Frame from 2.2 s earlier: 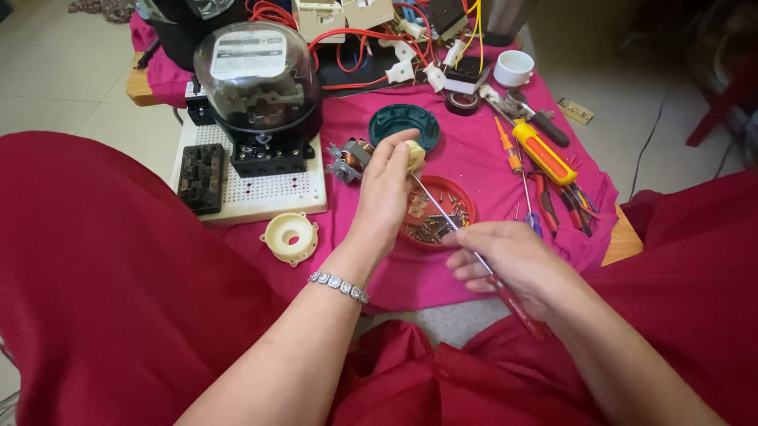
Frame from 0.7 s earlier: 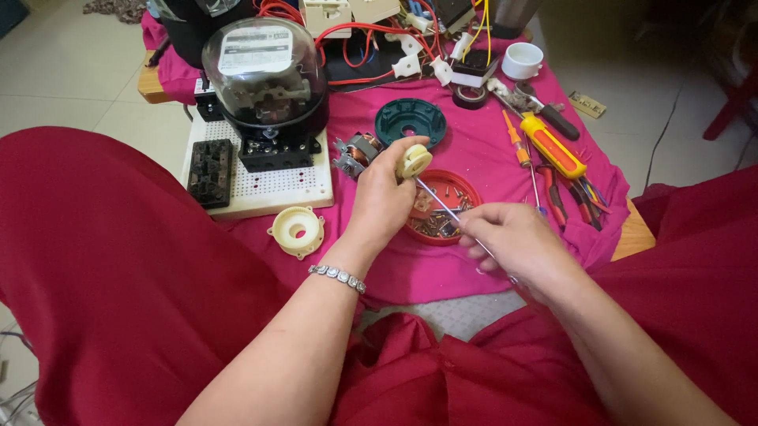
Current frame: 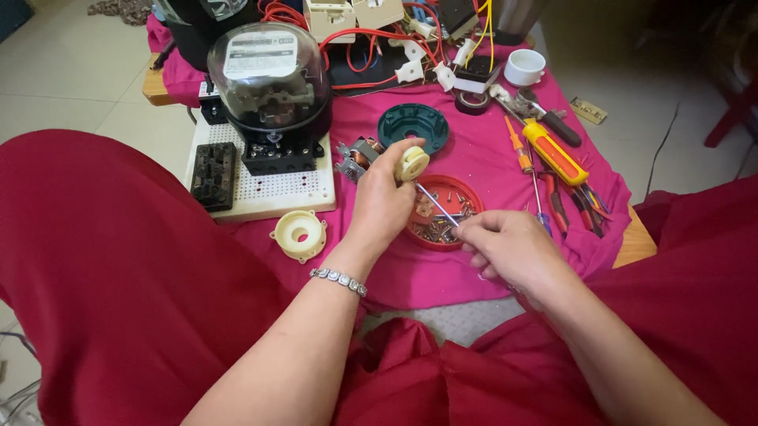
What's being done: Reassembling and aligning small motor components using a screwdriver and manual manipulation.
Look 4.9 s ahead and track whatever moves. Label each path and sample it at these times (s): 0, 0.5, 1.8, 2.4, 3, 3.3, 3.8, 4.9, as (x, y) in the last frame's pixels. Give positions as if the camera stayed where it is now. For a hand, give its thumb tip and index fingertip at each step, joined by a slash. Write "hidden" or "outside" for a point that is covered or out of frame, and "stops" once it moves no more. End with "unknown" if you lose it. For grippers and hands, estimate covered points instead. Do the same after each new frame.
small cream plastic rotor: (411, 163) (397, 162) (389, 143) (411, 144) (400, 151) (400, 155) (399, 157) (409, 166)
long red-handled screwdriver: (483, 252) (485, 253) (495, 259) (489, 239) (477, 246) (475, 248) (479, 245) (491, 236)
left hand: (408, 188)/(424, 138) (416, 180)/(408, 141) (383, 126)/(388, 127) (406, 143)/(401, 134) (419, 168)/(398, 135) (420, 174)/(407, 138) (420, 173)/(409, 139) (420, 183)/(420, 154)
right hand: (462, 233)/(458, 236) (465, 233)/(461, 234) (476, 239)/(473, 230) (472, 230)/(467, 212) (471, 233)/(460, 216) (470, 232)/(457, 219) (475, 216)/(455, 214) (481, 239)/(473, 230)

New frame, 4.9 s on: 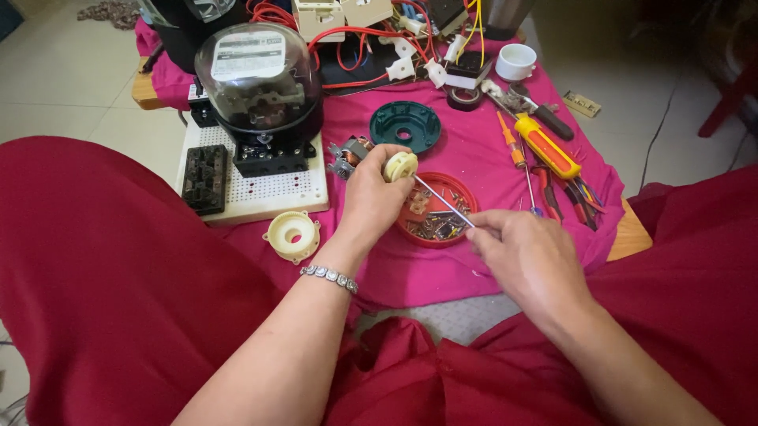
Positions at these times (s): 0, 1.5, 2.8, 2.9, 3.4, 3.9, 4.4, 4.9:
small cream plastic rotor: (400, 167) (380, 162) (392, 168) (391, 166) (392, 172) stops
long red-handled screwdriver: (483, 235) (486, 248) (501, 238) (501, 237) (502, 236) (505, 237) (502, 240) (498, 242)
left hand: (411, 184)/(410, 155) (400, 172)/(388, 153) (400, 188)/(404, 162) (397, 186)/(403, 161) (396, 192)/(402, 169) (400, 188)/(401, 171) stops
right hand: (473, 239)/(465, 230) (488, 275)/(476, 255) (515, 251)/(502, 237) (515, 253)/(502, 239) (513, 259)/(508, 235) (513, 264)/(512, 242) (512, 253)/(508, 246) (514, 247)/(508, 261)

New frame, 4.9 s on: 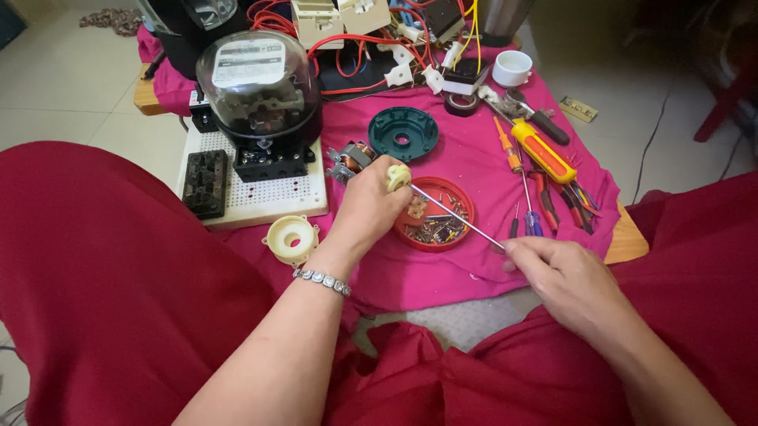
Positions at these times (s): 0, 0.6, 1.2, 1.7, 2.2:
right hand: (513, 249)/(508, 264) (506, 262)/(502, 257) (499, 259)/(504, 255) (499, 260)/(505, 258) (504, 254)/(511, 252)

